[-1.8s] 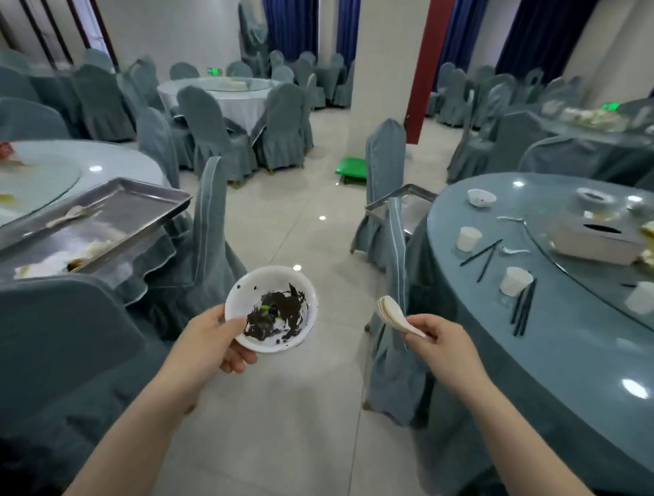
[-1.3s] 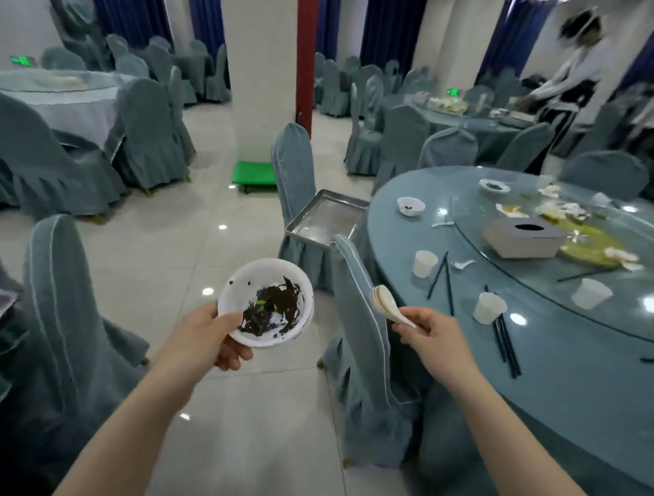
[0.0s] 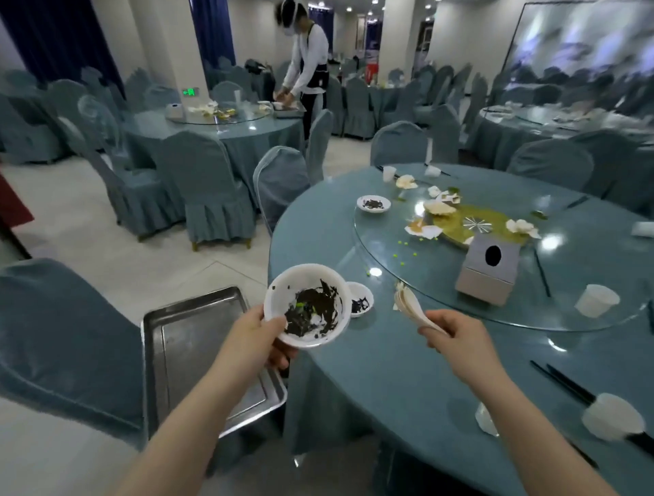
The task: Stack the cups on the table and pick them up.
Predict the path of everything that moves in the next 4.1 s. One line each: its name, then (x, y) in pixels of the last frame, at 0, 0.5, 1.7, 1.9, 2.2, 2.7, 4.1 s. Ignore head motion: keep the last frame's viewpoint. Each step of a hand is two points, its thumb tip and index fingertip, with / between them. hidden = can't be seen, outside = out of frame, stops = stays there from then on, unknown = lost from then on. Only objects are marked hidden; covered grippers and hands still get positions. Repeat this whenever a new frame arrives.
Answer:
white bowl with dark scraps and a green bit: (308, 305) (337, 272) (340, 293) (324, 283) (318, 285) stops
bunch of white spoons: (414, 307) (422, 299) (392, 293) (381, 310) stops
white spoon with green sauce: (398, 297) (398, 297) (393, 284) (378, 300) (382, 299) (380, 298) hidden
left hand: (281, 319)/(290, 314) (318, 282)/(322, 279) (322, 298)/(322, 297) (308, 292)/(310, 291) (305, 285)/(301, 291) (287, 280)/(288, 280) (298, 318)/(301, 284)
right hand: (422, 331)/(416, 321) (424, 315)/(422, 305) (399, 305)/(400, 306) (390, 318)/(389, 312) (389, 315)/(388, 315) (387, 315)/(387, 316) (380, 320)/(382, 321)

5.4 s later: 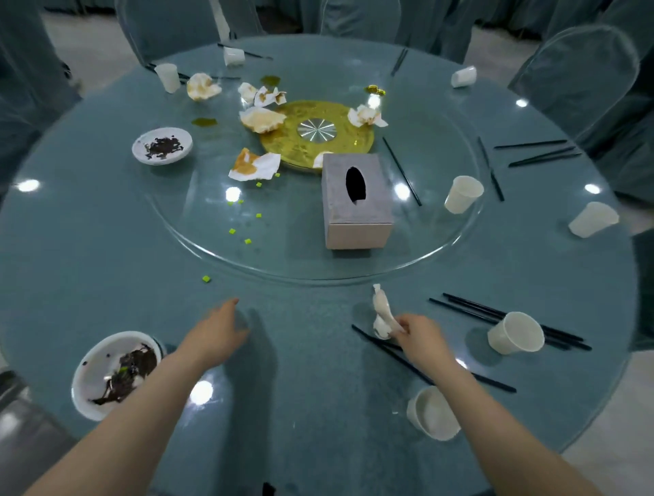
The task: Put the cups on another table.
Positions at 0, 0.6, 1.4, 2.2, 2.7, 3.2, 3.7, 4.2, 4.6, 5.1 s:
white bowl with dark scraps and a green bit: (116, 374) (116, 374) (116, 374) (116, 374) (116, 374) (116, 374) (108, 376) (109, 325) (134, 268) (168, 210)
bunch of white spoons: (384, 310) (381, 317) (380, 303) (381, 326) (276, 323) (143, 361) (100, 358) (63, 334) (125, 269) (172, 210)
left hand: (246, 330)/(233, 297) (264, 369)/(239, 308) (264, 369)/(238, 307) (263, 343)/(247, 305) (154, 317)/(147, 286) (57, 369)/(57, 348) (97, 386)/(103, 384) (100, 344)/(104, 331) (120, 291)/(130, 282) (156, 235)/(160, 233)
right hand: (397, 330)/(392, 338) (400, 313)/(379, 301) (388, 320)/(393, 315) (396, 331)/(395, 330) (316, 333)/(317, 339) (220, 372)/(219, 381) (193, 367)/(192, 373) (157, 335)/(172, 313) (241, 274)/(258, 249) (287, 270)/(290, 247)

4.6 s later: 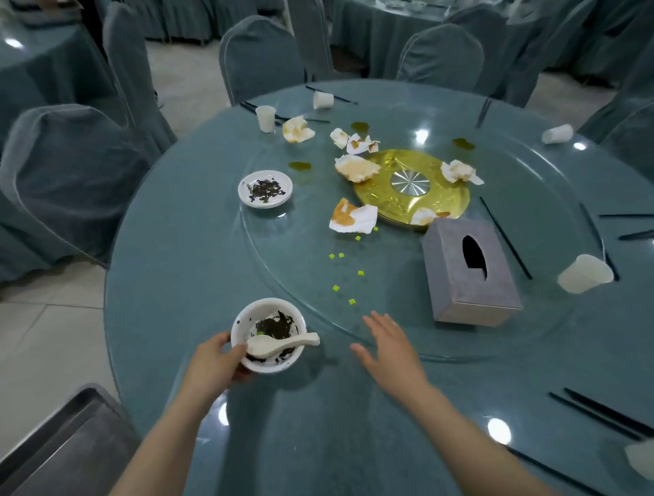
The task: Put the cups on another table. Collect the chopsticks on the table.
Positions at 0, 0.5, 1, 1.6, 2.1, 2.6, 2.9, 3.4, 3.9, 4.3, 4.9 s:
white bowl with dark scraps and a green bit: (269, 334) (293, 275) (316, 257) (291, 218) stops
bunch of white spoons: (276, 345) (301, 282) (326, 262) (297, 224) stops
small green food cube: (308, 334) (308, 334) (308, 334) (310, 338) (361, 319) (338, 260) stops
left hand: (241, 349)/(247, 338) (272, 290)/(273, 286) (300, 268)/(303, 272) (308, 345)/(315, 339) (359, 320)/(364, 316) (345, 325)/(351, 326) (320, 333)/(334, 343) (321, 377)/(335, 389) (309, 413)/(324, 422) (361, 411)/(379, 417) (476, 405)/(488, 405)
right hand: (352, 341)/(365, 312) (393, 338)/(394, 312) (432, 337)/(439, 317) (443, 341)/(462, 321) (436, 341)/(444, 319) (414, 354)/(411, 331) (439, 392)/(438, 373) outside outside outside (647, 460)/outside

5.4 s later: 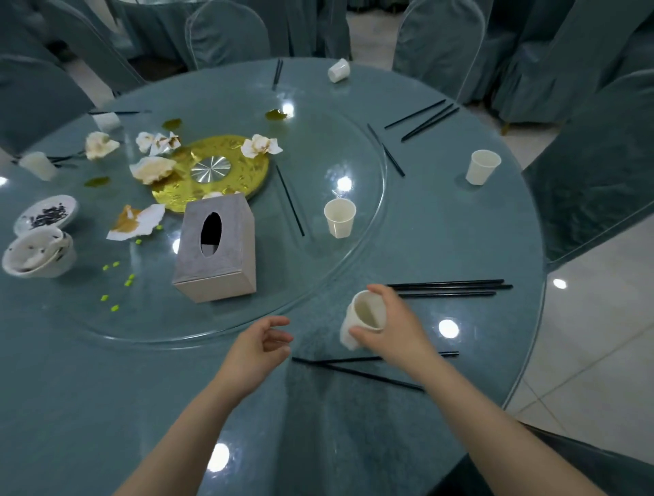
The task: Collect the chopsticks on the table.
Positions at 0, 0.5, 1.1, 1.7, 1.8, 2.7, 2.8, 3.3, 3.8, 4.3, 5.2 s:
white paper cup: (367, 312) (333, 334) (297, 322) (283, 284) (284, 269) (324, 213) (325, 212) (253, 177) (163, 182) (134, 198) (226, 244)
white paper cup: (355, 332) (316, 346) (293, 343) (282, 300) (284, 285) (332, 222) (332, 221) (266, 187) (178, 189) (154, 207) (208, 313)
white paper cup: (340, 218) (340, 218) (340, 218) (340, 218) (340, 218) (337, 234) (337, 232) (276, 199) (193, 198) (174, 218) (246, 333)
bunch of black chopsticks: (368, 366) (368, 366) (383, 365) (425, 296) (429, 290) (437, 286) (439, 286) (389, 227) (296, 200) (321, 222) outside
few black chopsticks: (448, 288) (448, 288) (448, 288) (433, 286) (432, 288) hidden hidden hidden hidden hidden hidden
left hand: (286, 353)/(288, 326) (341, 369)/(334, 325) (307, 354)/(290, 316) (296, 309)/(280, 276) (299, 294)/(282, 263) (344, 227)/(325, 203) (345, 225)/(325, 203) (274, 191)/(253, 164) (193, 193)/(164, 170) (165, 211)/(141, 184) (243, 329)/(226, 245)
right hand: (349, 331)/(365, 286) (313, 356)/(331, 306) (380, 365)/(376, 356) (425, 298)/(435, 272) (428, 294)/(432, 276) (427, 283)/(431, 284) (430, 282)/(431, 284) (384, 245)/(394, 247) (287, 211)/(301, 214) (322, 233)/(326, 238) (606, 490)/outside

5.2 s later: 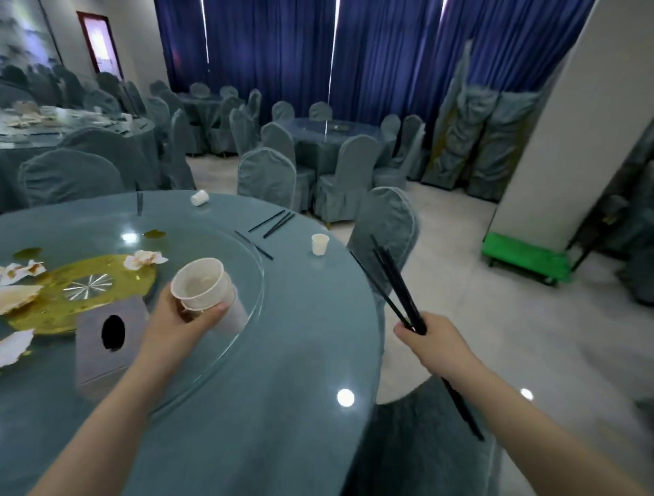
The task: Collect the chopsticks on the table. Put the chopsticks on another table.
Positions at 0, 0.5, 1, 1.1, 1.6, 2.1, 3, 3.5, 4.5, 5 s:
white paper cup: (199, 282) (391, 287) (505, 297) (506, 288) (445, 229) (394, 214) (319, 219) (338, 217) (369, 158) (341, 147)
white paper cup: (215, 301) (406, 305) (516, 309) (516, 300) (453, 235) (400, 219) (326, 224) (343, 219) (372, 160) (343, 150)
white paper cup: (231, 316) (421, 324) (532, 325) (531, 315) (465, 243) (411, 222) (332, 225) (346, 218) (376, 161) (347, 150)
white paper cup: (320, 243) (320, 243) (320, 243) (320, 243) (320, 243) (320, 243) (320, 243) (338, 230) (370, 171) (342, 161)
bunch of black chopsticks: (417, 325) (580, 361) outside outside (568, 238) (466, 204) (382, 181) (388, 176) (407, 157) (369, 147)
left hand: (234, 306)/(209, 274) (428, 314)/(393, 283) (527, 310)/(507, 290) (523, 300)/(510, 281) (455, 234)/(449, 223) (402, 219)/(396, 209) (330, 219)/(317, 220) (347, 216)/(335, 217) (378, 158)/(365, 160) (347, 148)/(339, 149)
right hand: (396, 325)/(404, 336) (577, 359)/(573, 357) outside outside (572, 240)/(571, 238) (463, 205)/(468, 206) (379, 183)/(381, 182) (385, 178)/(386, 178) (407, 158)/(407, 157) (369, 147)/(368, 149)

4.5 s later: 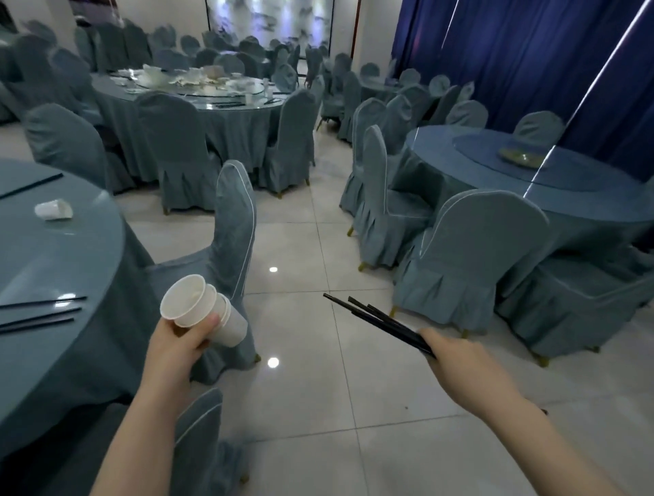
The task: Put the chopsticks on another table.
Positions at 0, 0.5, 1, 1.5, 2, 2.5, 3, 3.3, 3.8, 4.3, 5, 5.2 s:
white paper cup: (186, 300) (204, 223) (145, 219) (2, 264) outside outside outside outside outside outside outside outside
white paper cup: (205, 311) (221, 231) (164, 222) (32, 262) outside outside outside outside outside outside outside outside
white paper cup: (219, 319) (231, 236) (177, 225) (50, 262) outside outside outside outside outside outside outside outside
white paper cup: (232, 329) (238, 250) (179, 243) (59, 283) outside outside outside outside outside outside outside outside
bunch of black chopsticks: (424, 346) (377, 240) (280, 196) (166, 209) (43, 253) outside outside outside outside outside outside outside
three black chopsticks: (39, 315) (39, 315) (39, 315) (39, 315) (39, 315) (39, 315) (39, 315) (39, 315) (39, 315) (39, 315) (20, 325) (21, 328)
left hand: (218, 317)/(204, 296) (233, 230)/(217, 224) (181, 216)/(148, 223) (51, 249)/(9, 266) outside outside outside outside outside outside outside outside
right hand: (424, 350)/(425, 349) (375, 241)/(373, 242) (275, 199)/(280, 202) (164, 212)/(168, 214) (45, 256)/(54, 253) outside outside outside outside outside outside outside

